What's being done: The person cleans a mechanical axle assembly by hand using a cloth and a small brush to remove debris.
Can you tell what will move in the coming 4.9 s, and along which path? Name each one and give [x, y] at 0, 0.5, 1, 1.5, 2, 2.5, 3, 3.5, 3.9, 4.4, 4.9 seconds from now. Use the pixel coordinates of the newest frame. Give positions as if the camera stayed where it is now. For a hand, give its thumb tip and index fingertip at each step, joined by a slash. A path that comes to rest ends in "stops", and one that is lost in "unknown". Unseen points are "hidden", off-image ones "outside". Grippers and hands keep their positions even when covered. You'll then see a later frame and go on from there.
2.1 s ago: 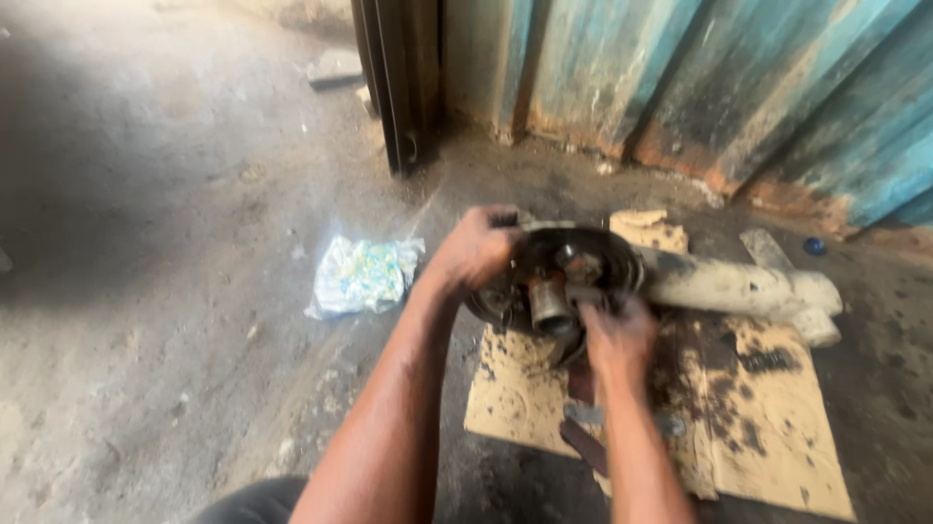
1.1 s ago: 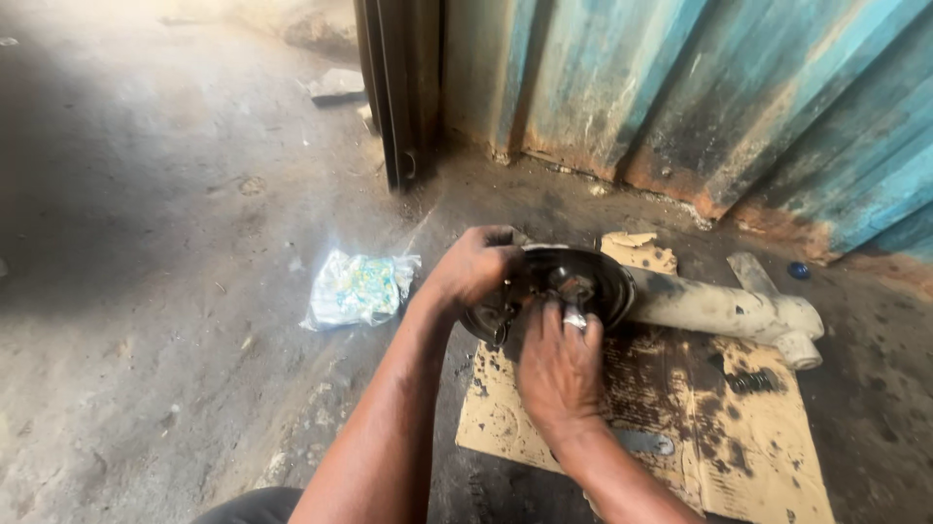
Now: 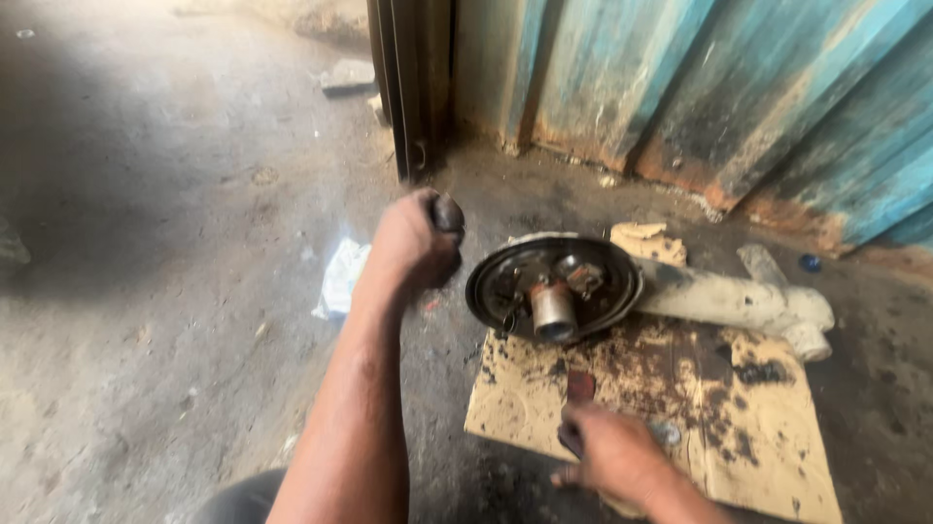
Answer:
dark greasy rag: [448, 221] [507, 244] [507, 242] [470, 277] [509, 379] [507, 388] [506, 373] [511, 374] [513, 371] [507, 366] [500, 370]
dark maroon sandpaper piece: [571, 438] [566, 310] [554, 296] [540, 304] [554, 305] [545, 301] [551, 305] [549, 299] [553, 295] [548, 299] [545, 297]
left hand: [456, 238]/[447, 215] [510, 268]/[515, 246] [511, 253]/[512, 244] [482, 285]/[472, 285] [544, 298]/[528, 316] [534, 307]/[513, 330] [540, 299]/[525, 311] [534, 295]/[525, 304] [533, 290]/[527, 306] [530, 293]/[519, 309] [530, 298]/[524, 309]
right hand: [562, 482]/[570, 424] [574, 353]/[574, 321] [558, 304]/[564, 312] [536, 349]/[551, 317] [567, 359]/[567, 314] [533, 344]/[556, 304] [532, 330]/[559, 307] [525, 334]/[559, 305] [527, 330]/[565, 302] [523, 338]/[569, 308] [525, 355]/[548, 301]

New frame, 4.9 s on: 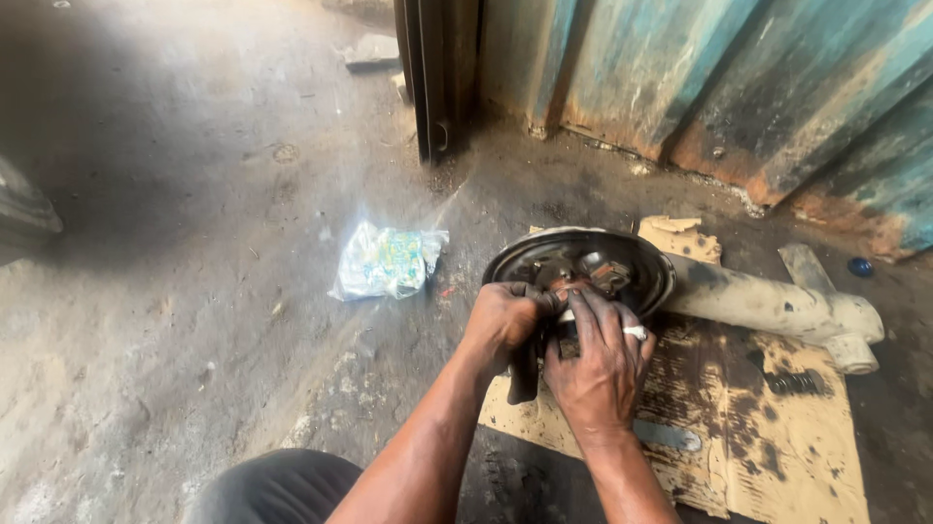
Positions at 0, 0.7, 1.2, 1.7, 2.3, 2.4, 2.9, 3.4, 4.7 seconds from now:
dark greasy rag: [523, 373] [527, 391] [518, 240] [523, 249] [521, 253] [522, 244] [523, 255] [516, 253] [523, 259]
dark maroon sandpaper piece: [574, 298] [582, 305] [580, 301] [585, 303] [581, 308] [580, 309] [586, 314] hidden hidden
left hand: [559, 298]/[552, 309] [562, 303]/[543, 313] [550, 246]/[540, 236] [557, 256]/[543, 245] [551, 256]/[543, 239] [553, 251]/[536, 237] [549, 258]/[543, 238] [556, 257]/[538, 243] [556, 268]/[540, 260]
right hand: [550, 357]/[577, 303] [561, 372]/[583, 294] [527, 381]/[571, 307] [528, 387]/[578, 311] [521, 391]/[570, 317] [520, 392]/[568, 309] [525, 395]/[595, 306] [520, 389]/[597, 300] [534, 391]/[601, 300]

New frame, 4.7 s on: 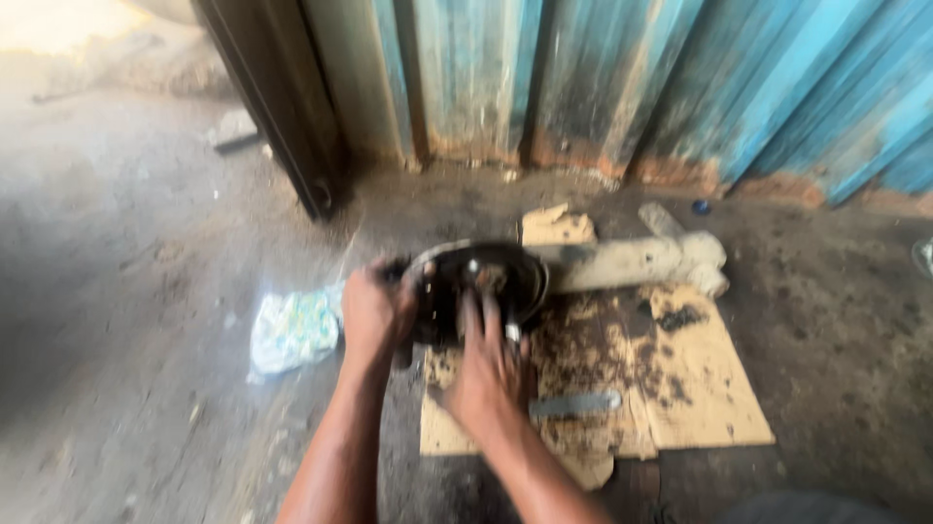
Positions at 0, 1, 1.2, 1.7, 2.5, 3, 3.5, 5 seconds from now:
left hand: [422, 273]/[410, 270] [422, 271]/[410, 258] [416, 256]/[407, 243] [411, 261]/[400, 244] [405, 269]/[401, 254] [420, 268]/[405, 263] [422, 263]/[408, 260] [418, 256]/[404, 250]
right hand: [437, 389]/[472, 290] [436, 407]/[472, 304] [429, 404]/[473, 296] [425, 410]/[477, 301] [417, 407]/[476, 296] [470, 328]/[488, 323] [473, 304]/[479, 312] [473, 304]/[478, 311]

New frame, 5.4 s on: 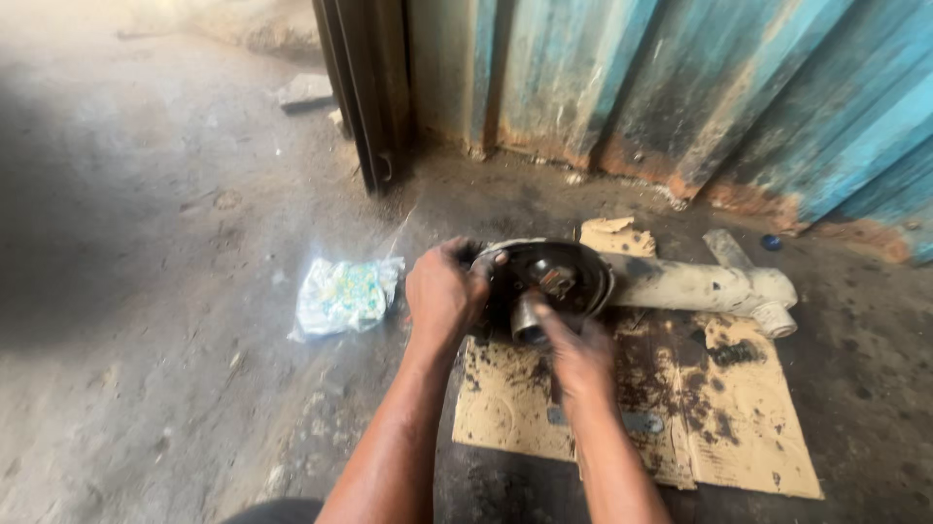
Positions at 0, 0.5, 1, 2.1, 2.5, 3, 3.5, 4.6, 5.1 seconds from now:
dark maroon sandpaper piece: [538, 301] [536, 303] [540, 304] hidden hidden [553, 334] [533, 306] [544, 313] [537, 306]
right hand: [535, 316]/[545, 318] [524, 315]/[540, 316] [521, 324]/[540, 308] [553, 301]/[541, 313] [553, 304]/[532, 319] [567, 323]/[537, 328] [530, 309]/[549, 322] [540, 300]/[534, 312] [538, 310]/[539, 316]

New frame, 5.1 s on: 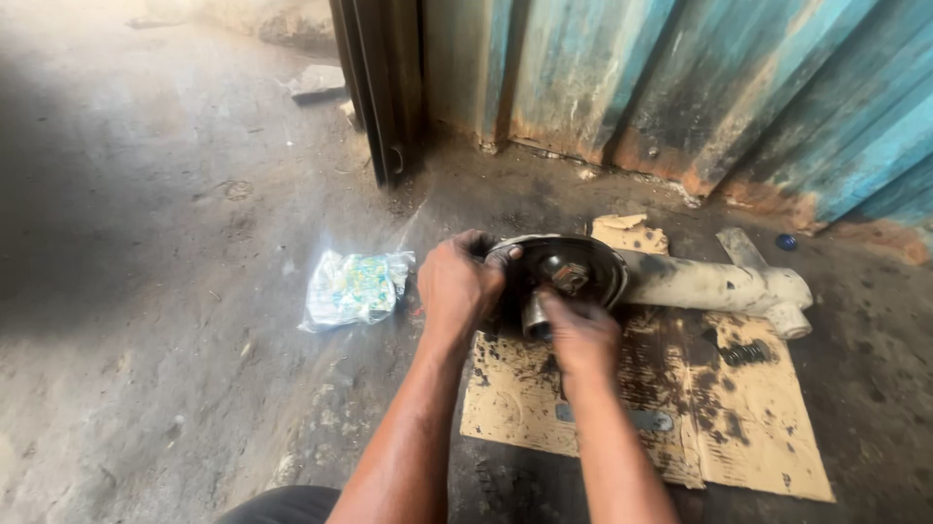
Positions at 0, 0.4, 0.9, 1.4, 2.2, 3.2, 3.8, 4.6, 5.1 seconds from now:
dark maroon sandpaper piece: [548, 298] [548, 303] [546, 295] hidden hidden [546, 350] [538, 301] [553, 350] [544, 360]
right hand: [550, 302]/[550, 308] [549, 298]/[560, 311] [535, 298]/[559, 301] [549, 291]/[548, 297] [540, 291]/[547, 305] [549, 298]/[538, 307] [528, 317]/[553, 316] [546, 309]/[542, 316] [559, 320]/[535, 324]

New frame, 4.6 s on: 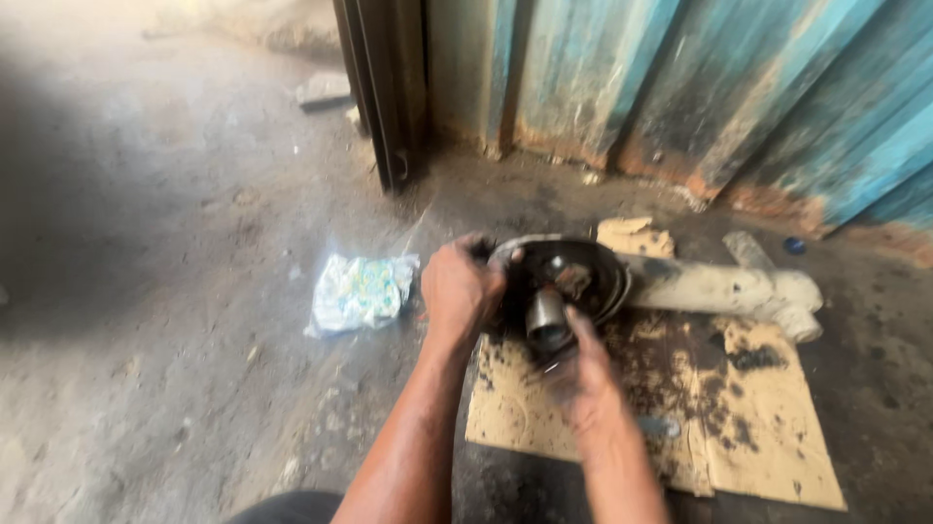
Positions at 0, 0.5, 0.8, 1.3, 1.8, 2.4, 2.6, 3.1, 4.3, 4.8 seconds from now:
dark maroon sandpaper piece: [558, 351] [550, 360] [552, 308] [549, 300] [551, 300] [548, 308] [552, 356] [552, 363] [549, 302] [549, 305]
right hand: [552, 310]/[548, 317] [565, 321]/[541, 325] [540, 316]/[562, 314] [562, 311]/[555, 311] [546, 322]/[566, 327] [551, 319]/[547, 314] [560, 322]/[528, 320] [562, 315]/[537, 325] [534, 316]/[560, 322] [540, 306]/[556, 311]

